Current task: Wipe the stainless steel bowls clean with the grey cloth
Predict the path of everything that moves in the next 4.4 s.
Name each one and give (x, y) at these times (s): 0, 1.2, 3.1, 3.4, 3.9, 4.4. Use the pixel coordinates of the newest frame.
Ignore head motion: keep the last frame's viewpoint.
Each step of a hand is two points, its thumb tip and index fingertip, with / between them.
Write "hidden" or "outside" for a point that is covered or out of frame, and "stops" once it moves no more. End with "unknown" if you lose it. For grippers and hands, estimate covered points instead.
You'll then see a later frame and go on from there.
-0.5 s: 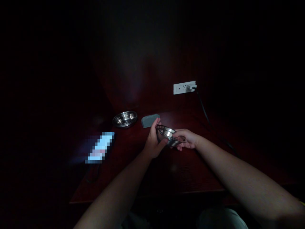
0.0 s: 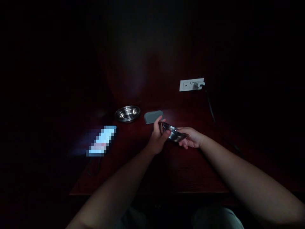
stainless steel bowl: (173, 133) (153, 120) (160, 124) stops
grey cloth: (153, 116) hidden (175, 113) (172, 118) stops
left hand: (168, 131)/(161, 117) (148, 124)/(145, 119) (154, 125)/(154, 119) (154, 123)/(154, 119) (153, 120)/(154, 119) (153, 120)/(153, 119)
right hand: (175, 132)/(172, 133) (153, 124)/(152, 118) (178, 119)/(173, 113) (174, 121)/(169, 120) stops

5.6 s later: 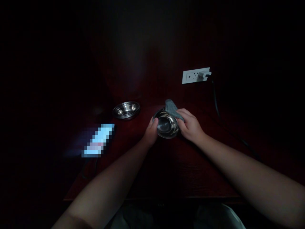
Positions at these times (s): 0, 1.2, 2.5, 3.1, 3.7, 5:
stainless steel bowl: (166, 123) (168, 126) (168, 127) (169, 129) (171, 128) (171, 127)
grey cloth: (173, 111) (167, 123) (164, 127) (165, 130) (167, 127) (168, 131)
left hand: (157, 118)/(161, 114) (163, 118)/(173, 120) (155, 116)/(172, 120) (158, 118)/(175, 124) (165, 124)/(174, 127) (165, 122)/(171, 119)
right hand: (177, 118)/(169, 114) (168, 128)/(161, 128) (165, 135)/(159, 132) (167, 129)/(162, 126) (168, 126)/(165, 124) (169, 133)/(167, 135)

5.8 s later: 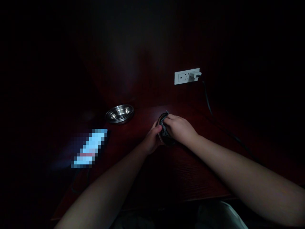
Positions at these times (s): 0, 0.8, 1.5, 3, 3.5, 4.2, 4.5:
grey cloth: (164, 128) (163, 131) (163, 134) (160, 132) (162, 130) (164, 126) (165, 131)
left hand: (161, 125)/(166, 120) (160, 126)/(163, 120) (158, 123)/(163, 120) (159, 121)/(167, 127) stops
right hand: (167, 125)/(164, 126) (164, 137)/(161, 136) (166, 138)/(159, 138) (167, 137)/(162, 136) (166, 134)/(161, 134) (167, 125)/(163, 124) (167, 133)/(167, 131)

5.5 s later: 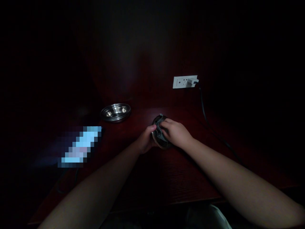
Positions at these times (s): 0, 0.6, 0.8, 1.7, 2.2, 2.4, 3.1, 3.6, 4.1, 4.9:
grey cloth: (161, 130) (160, 137) (161, 136) (165, 127) (165, 126) (164, 126) (163, 135) (163, 138) (163, 137) (162, 127)
left hand: (155, 125)/(166, 130) (156, 126)/(165, 129) (157, 126)/(165, 129) (158, 127)/(164, 122) (158, 126)/(163, 122) (157, 126)/(163, 122) (158, 127)/(164, 124) stops
right hand: (162, 130)/(160, 129) (162, 140)/(159, 140) (162, 140)/(159, 140) (167, 127)/(164, 127) (166, 125)/(163, 124) (166, 126)/(162, 126) (166, 135)/(163, 134) (165, 139)/(162, 139) (164, 140)/(163, 140) (164, 131)/(160, 128)

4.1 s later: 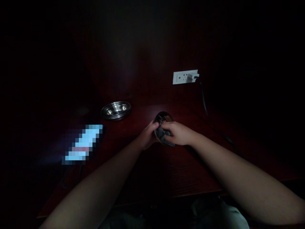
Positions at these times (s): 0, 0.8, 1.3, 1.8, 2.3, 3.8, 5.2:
grey cloth: (163, 134) (162, 123) (163, 126) (163, 131) (163, 133) (163, 135) (161, 127)
right hand: (165, 136)/(164, 136) (165, 127)/(160, 124) (165, 126)/(160, 125) (165, 131)/(162, 132) (164, 133)/(163, 134) (165, 136)/(165, 137) (163, 128)/(157, 124)

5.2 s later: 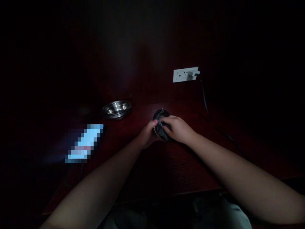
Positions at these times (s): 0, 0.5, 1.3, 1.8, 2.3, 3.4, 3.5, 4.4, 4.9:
grey cloth: (162, 126) (163, 126) (164, 135) (165, 135) (164, 134) (164, 134) (163, 134) (164, 123) (163, 125)
right hand: (164, 127)/(157, 123) (167, 126)/(164, 128) (168, 133)/(165, 136) (169, 133)/(166, 136) (169, 133)/(166, 136) (166, 135)/(163, 136) (165, 135)/(162, 136) (164, 122)/(162, 123) (165, 125)/(165, 126)

